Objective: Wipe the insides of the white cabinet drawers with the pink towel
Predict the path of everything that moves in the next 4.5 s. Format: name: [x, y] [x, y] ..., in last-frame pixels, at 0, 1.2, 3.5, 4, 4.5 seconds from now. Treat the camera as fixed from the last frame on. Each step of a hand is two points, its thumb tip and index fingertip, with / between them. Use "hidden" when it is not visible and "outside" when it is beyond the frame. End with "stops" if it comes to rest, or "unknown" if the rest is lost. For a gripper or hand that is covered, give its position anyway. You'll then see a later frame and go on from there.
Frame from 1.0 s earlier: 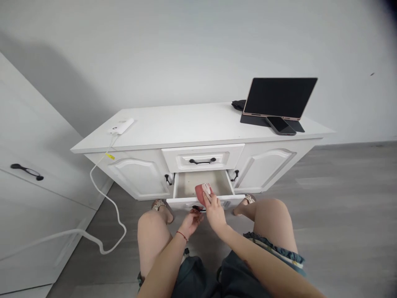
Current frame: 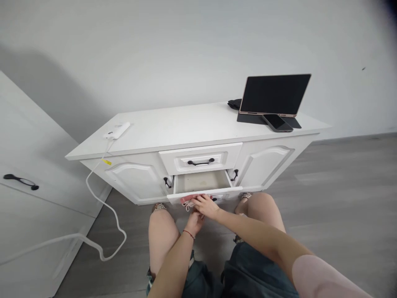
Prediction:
pink towel: [189, 200] [221, 201] [241, 196] [246, 182] [250, 176]
left hand: [204, 211]/[200, 204] [203, 209]/[199, 203] [202, 200]/[200, 201] [203, 200]/[200, 201] [203, 195]/[200, 196]
right hand: [197, 209]/[194, 206] [222, 210]/[216, 206] [240, 192]/[243, 190] [247, 189]/[248, 177] [254, 178]/[255, 179]

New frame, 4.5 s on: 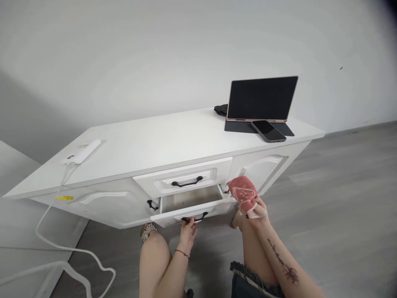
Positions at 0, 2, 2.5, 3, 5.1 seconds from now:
pink towel: [244, 195] [269, 224] [275, 225] [281, 226] [194, 210]
white drawer with black handle: [186, 179] [185, 178] [186, 186] [190, 205] [198, 239]
left hand: [193, 217]/[190, 220] [180, 184]/[179, 185] [184, 192]/[180, 197] [185, 215]/[183, 222] [186, 255]/[187, 257]
right hand: [249, 197]/[250, 198] [280, 231]/[281, 228] unknown

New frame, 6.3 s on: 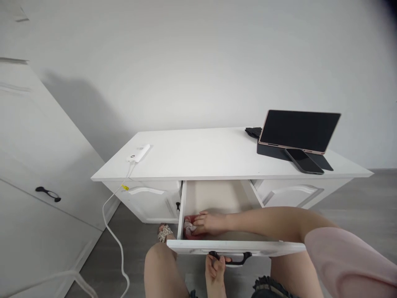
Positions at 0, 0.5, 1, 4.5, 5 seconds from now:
pink towel: [193, 226] [191, 187] [196, 186] hidden [188, 239]
right hand: [202, 234]/[193, 235] [195, 188]/[191, 190] [200, 191]/[198, 190] unknown

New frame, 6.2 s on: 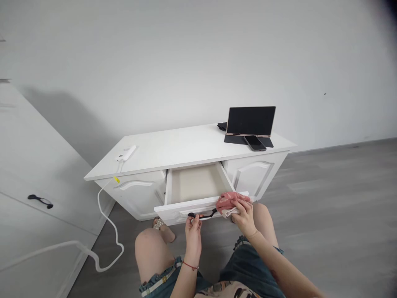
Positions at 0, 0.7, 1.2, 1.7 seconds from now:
pink towel: [231, 202] [202, 214] [177, 223] [200, 210]
left hand: [198, 215]/[195, 218] [197, 217]/[195, 219] [167, 243]/[164, 244] [198, 219]/[195, 212]

